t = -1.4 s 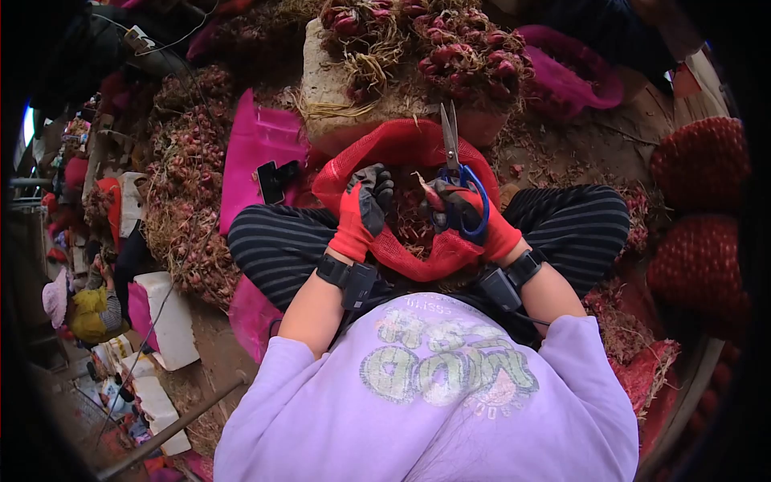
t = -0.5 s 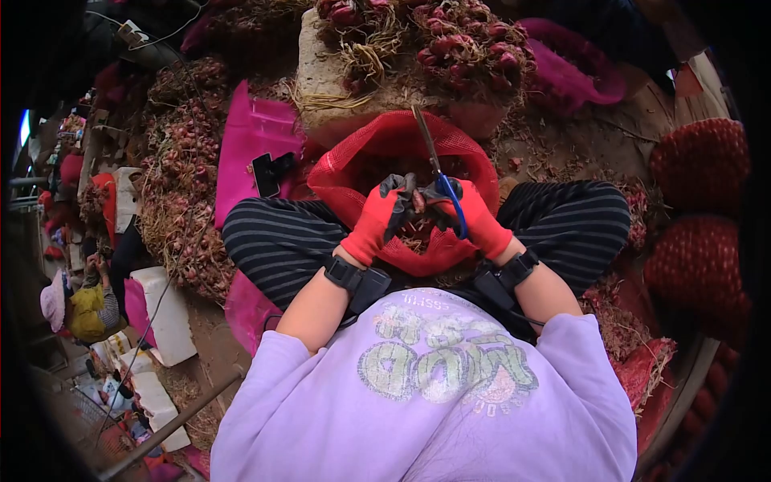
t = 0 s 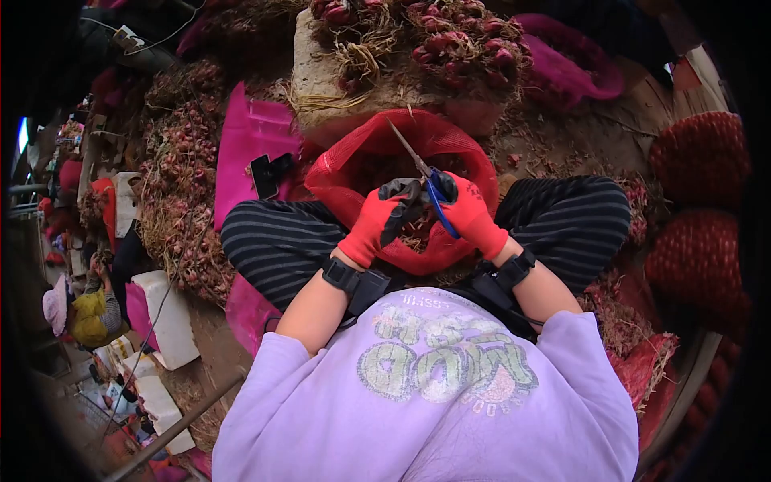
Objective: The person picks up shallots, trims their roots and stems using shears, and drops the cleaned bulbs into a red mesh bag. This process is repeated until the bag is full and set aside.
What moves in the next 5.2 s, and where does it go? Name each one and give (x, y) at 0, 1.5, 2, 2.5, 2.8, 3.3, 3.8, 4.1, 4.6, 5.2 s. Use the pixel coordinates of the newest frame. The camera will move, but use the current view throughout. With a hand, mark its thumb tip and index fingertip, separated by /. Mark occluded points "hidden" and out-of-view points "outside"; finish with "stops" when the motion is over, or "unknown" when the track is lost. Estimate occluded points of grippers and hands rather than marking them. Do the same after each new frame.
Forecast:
blue-handled shears: (428, 174) (436, 171) (432, 167) (449, 166) (458, 156) (477, 143) (445, 161) (432, 168) (448, 151) (432, 176)
slender red shallot: (419, 188) (382, 163) (422, 181) (418, 181) (423, 187) (412, 187) (412, 178) (397, 161) (434, 197) (359, 139)
left hand: (418, 206)/(419, 192) (371, 156)/(380, 154) (417, 184)/(421, 184) (413, 177)/(424, 183) (414, 180)/(430, 179) (404, 174)/(425, 173) (399, 179)/(412, 160) (378, 164)/(389, 146) (434, 206)/(438, 183) (355, 154)/(340, 125)
right hand: (423, 200)/(428, 180) (433, 193)/(439, 170) (432, 183)/(439, 158) (433, 186)/(434, 169) (439, 179)/(440, 164) (457, 164)/(460, 151) (437, 179)/(445, 161) (430, 191)/(443, 166) (435, 176)/(442, 157) (431, 194)/(445, 169)

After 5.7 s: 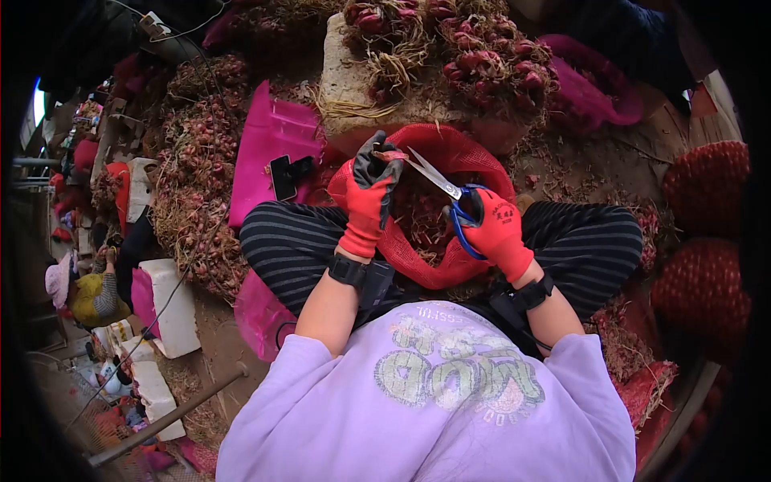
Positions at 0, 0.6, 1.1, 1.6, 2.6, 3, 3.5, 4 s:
blue-handled shears: (455, 195) (480, 172) (463, 182) (478, 177) (462, 179) (453, 191) (458, 193) (483, 175)
slender red shallot: (390, 155) (417, 181) (442, 193) (443, 187) (403, 159) (393, 154) (406, 166) (419, 181)
left hand: (394, 166)/(380, 136) (422, 191)/(415, 157) (443, 207)/(441, 173) (440, 193)/(441, 167) (389, 167)/(401, 151) (374, 162)/(389, 152) (395, 165)/(405, 167) (401, 170)/(425, 171)
right hand: (453, 212)/(467, 192) (469, 190)/(476, 183) (455, 202)/(459, 179) (468, 198)/(462, 189) (458, 201)/(472, 179) (452, 209)/(467, 187) (456, 210)/(472, 190) (474, 190)/(469, 187)

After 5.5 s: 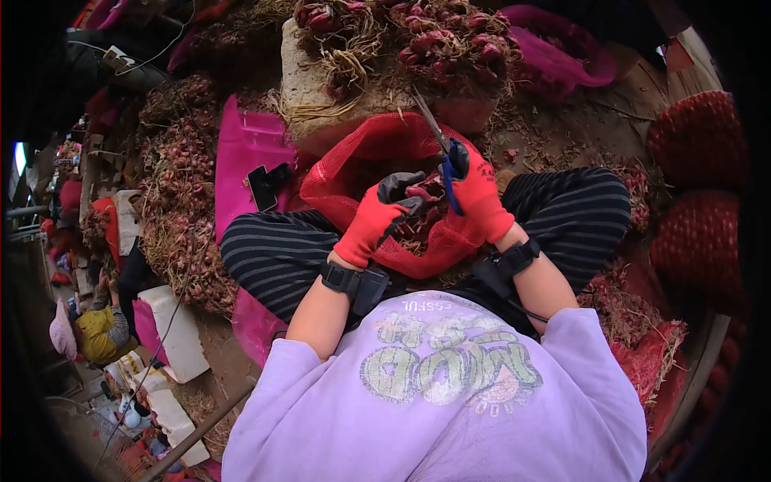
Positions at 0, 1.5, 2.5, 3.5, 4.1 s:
blue-handled shears: (446, 149) (435, 177) (448, 106) (397, 124) (358, 99)
slender red shallot: (418, 193) (256, 241) hidden hidden hidden
tied bundle of dry shallot stalks: (346, 69) (346, 69) (346, 69) (353, 85) (354, 68)
left hand: (415, 200)/(423, 178) (236, 246)/(251, 216) (322, 88)/(313, 88) (311, 105)/(320, 109) (294, 101)/(304, 100)
right hand: (441, 167)/(447, 147) (441, 199)/(444, 170) (441, 131)/(455, 111) (400, 123)/(401, 148) (353, 112)/(361, 117)

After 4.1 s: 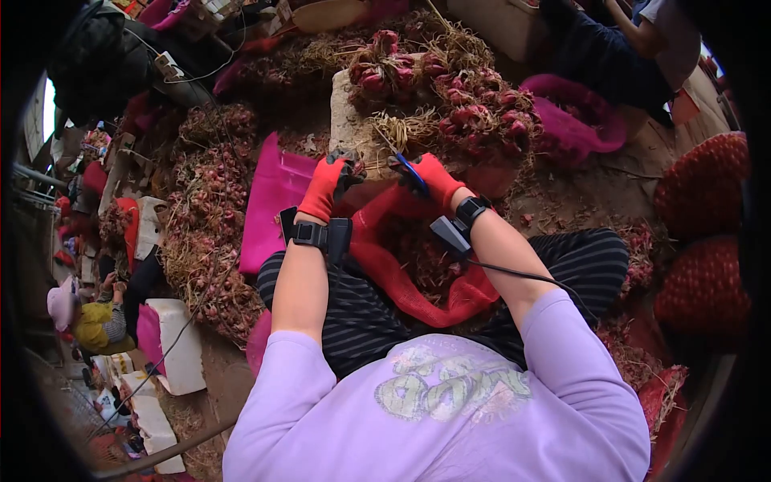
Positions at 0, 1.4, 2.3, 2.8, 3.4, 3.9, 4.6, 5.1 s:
blue-handled shears: (401, 160) (463, 210) (480, 202) (463, 207) (470, 203) (459, 214) (456, 212) (452, 222)
red shallot cluster with roots: (358, 170) (436, 242) (447, 232) (443, 234) (445, 230) (445, 236) (438, 226) (441, 235)
left hand: (348, 154)/(356, 155) (424, 238)/(429, 234) (436, 241)/(435, 226) (444, 241)/(443, 226) (449, 234)/(447, 227) (429, 232)/(433, 226) (393, 214)/(405, 209) (436, 249)/(444, 243)
right hand: (397, 172)/(402, 176) (450, 240)/(446, 226) (467, 218)/(456, 217) (459, 222)/(445, 221) (462, 211)/(452, 224) (450, 235)/(439, 234) (442, 237)/(441, 231) (446, 243)/(440, 228)

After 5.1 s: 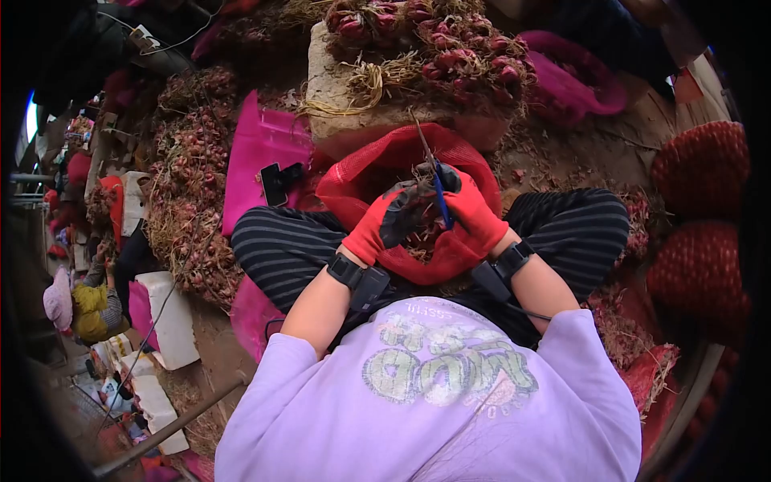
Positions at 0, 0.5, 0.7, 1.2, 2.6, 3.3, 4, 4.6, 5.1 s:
blue-handled shears: (435, 170) (458, 148) (467, 173) (457, 205) (453, 213) (457, 207) (459, 209) (460, 213) (462, 208)
red shallot cluster with roots: (423, 184) (426, 189) (394, 162) (399, 162) (405, 173) (400, 170) (393, 180) (403, 192) (406, 185)
left hand: (417, 199)/(427, 193) (419, 192)/(424, 179) (397, 172)/(398, 157) (399, 173)/(398, 152) (410, 186)/(403, 163) (397, 176)/(402, 160) (383, 167)/(392, 182) (391, 173)/(403, 195) (395, 176)/(413, 169)
right hand: (429, 193)/(422, 177) (450, 174)/(442, 162) (458, 194)/(466, 183) (456, 222)/(469, 213) (447, 228)/(455, 224) (450, 225)/(458, 218) (465, 229)/(474, 203) (463, 235)/(472, 215) (464, 222)/(467, 210)

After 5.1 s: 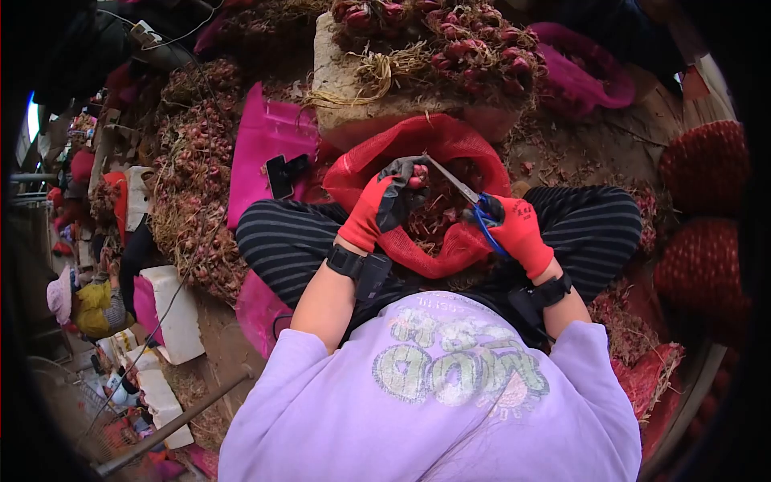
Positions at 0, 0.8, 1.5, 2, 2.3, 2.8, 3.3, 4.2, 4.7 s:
blue-handled shears: (473, 200) (485, 162) (476, 170) (481, 162) (482, 170) (464, 178) (468, 174) (479, 177) (465, 178)
red shallot cluster with roots: (417, 176) (451, 191) (459, 190) (458, 185) (458, 191) (443, 201) (448, 192) (409, 177) (428, 193)
left hand: (405, 167)/(423, 160) (435, 189)/(444, 171) (437, 198)/(441, 184) (437, 193)/(436, 184) (446, 221)/(449, 201) (432, 189)/(436, 180) (444, 191)/(449, 181) (398, 164)/(420, 170) (416, 192)/(425, 184)
right hand: (475, 214)/(479, 203) (465, 187)/(456, 181) (473, 182)/(463, 188) (481, 183)/(464, 179) (478, 182)/(466, 181) (464, 194)/(453, 197) (461, 195)/(456, 193) (475, 205)/(469, 201) (451, 207)/(453, 176)

